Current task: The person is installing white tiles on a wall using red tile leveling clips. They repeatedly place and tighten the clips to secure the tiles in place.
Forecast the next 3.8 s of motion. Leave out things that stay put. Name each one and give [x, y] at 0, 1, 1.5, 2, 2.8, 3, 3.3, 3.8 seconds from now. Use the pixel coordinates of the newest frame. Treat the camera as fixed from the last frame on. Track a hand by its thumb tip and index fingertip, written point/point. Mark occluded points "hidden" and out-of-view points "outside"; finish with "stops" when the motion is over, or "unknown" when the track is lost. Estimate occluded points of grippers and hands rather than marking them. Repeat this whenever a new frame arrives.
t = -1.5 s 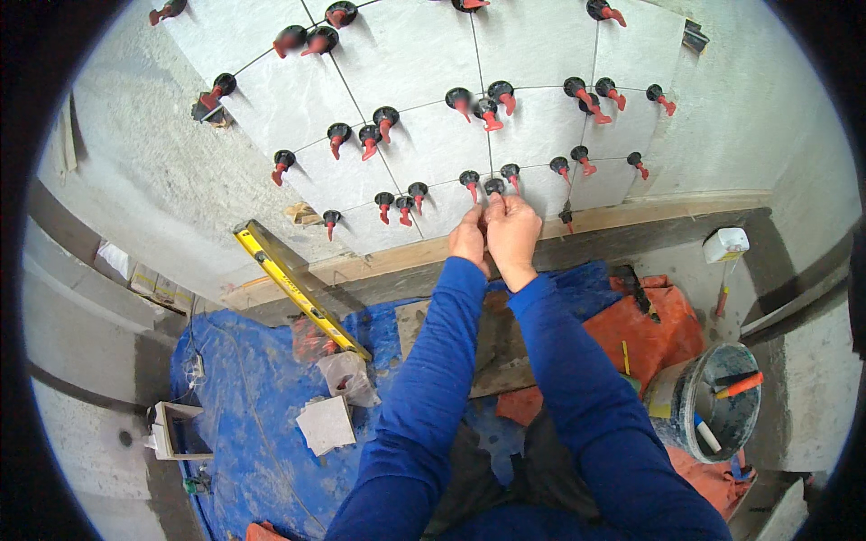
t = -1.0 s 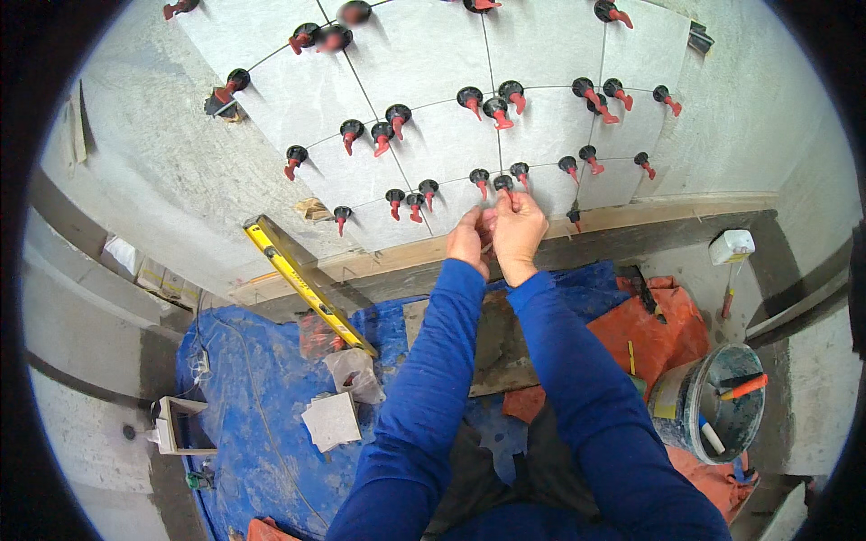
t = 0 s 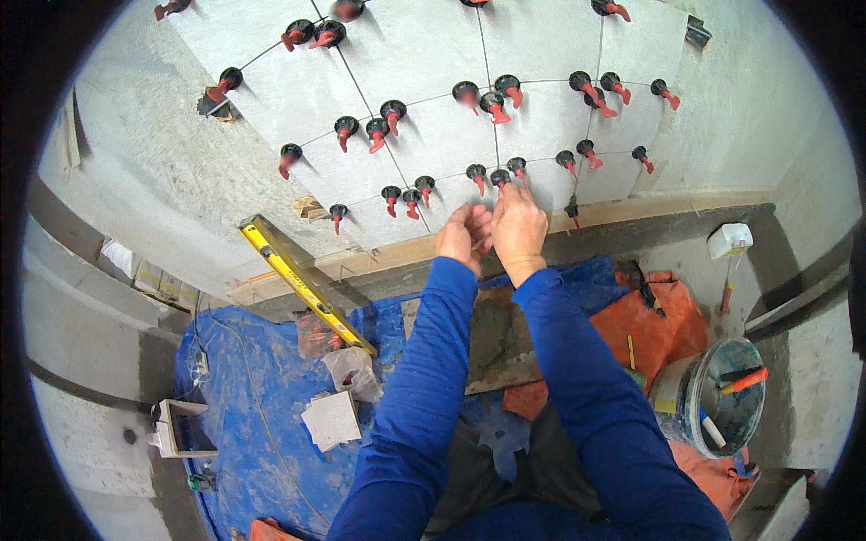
red and black tile leveling clip: [501, 180] [515, 213] [565, 244] [590, 301] [610, 358] [613, 368] hidden hidden
left hand: [464, 205]/[481, 208] [488, 204]/[504, 208] [541, 239]/[555, 227] [576, 334]/[581, 325] [446, 319]/[444, 316] [449, 328]/[446, 322] [424, 329]/[425, 325] [402, 338]/[403, 336]
right hand: [502, 191]/[505, 195] [520, 226]/[520, 236] [574, 256]/[567, 273] [687, 344]/[681, 347] [585, 396]/[589, 388] [627, 371]/[625, 371] [725, 374]/[728, 361] [694, 388]/[698, 389]

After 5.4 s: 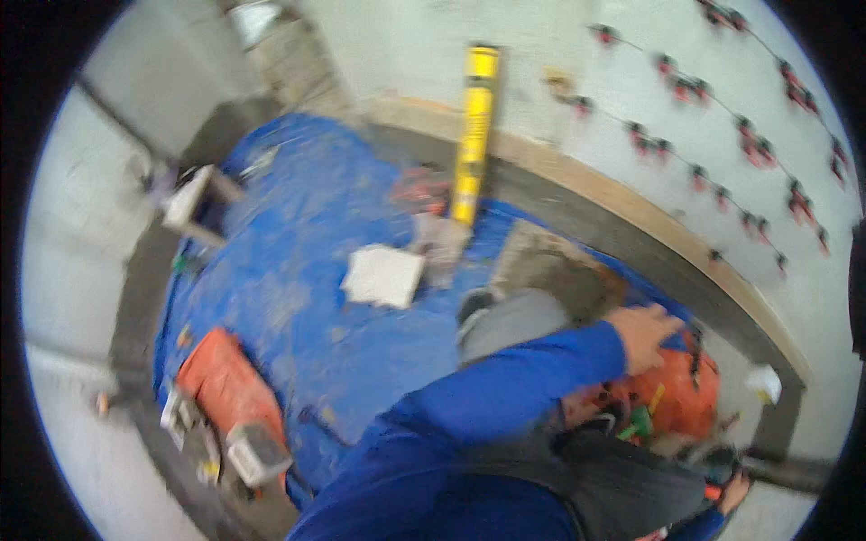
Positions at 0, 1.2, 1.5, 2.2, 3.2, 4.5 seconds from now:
bunch of red and black leveling clips: hidden [610, 333] [608, 314] hidden [439, 251] hidden
left hand: [655, 360]/[672, 322] [588, 300]/[586, 313] [583, 282]/[576, 301] [598, 298]/[591, 311] [425, 241]/[441, 238] [593, 203]/[600, 199]
right hand: [737, 464]/[734, 465] [624, 394]/[630, 391] [613, 385]/[626, 380] [619, 327]/[627, 316] [673, 358]/[682, 326] [725, 210]/[702, 214]

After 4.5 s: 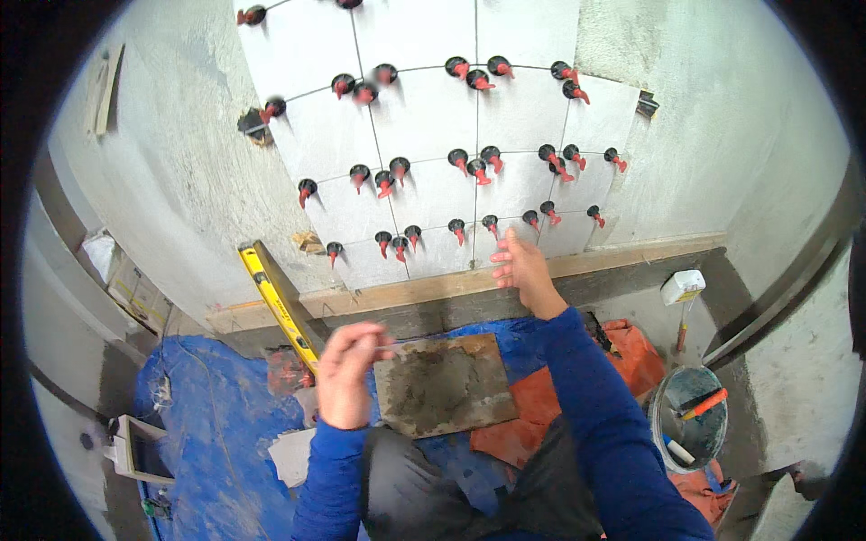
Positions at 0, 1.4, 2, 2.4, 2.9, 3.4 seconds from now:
left hand: [366, 344]/[373, 334] [459, 361]/[457, 358] [419, 299]/[426, 307] [396, 251]/[412, 262] stops
right hand: [509, 231]/[497, 247] [488, 231]/[484, 245] [487, 249]/[491, 260] [503, 335]/[507, 325] [528, 344]/[530, 330] [524, 350]/[525, 335]

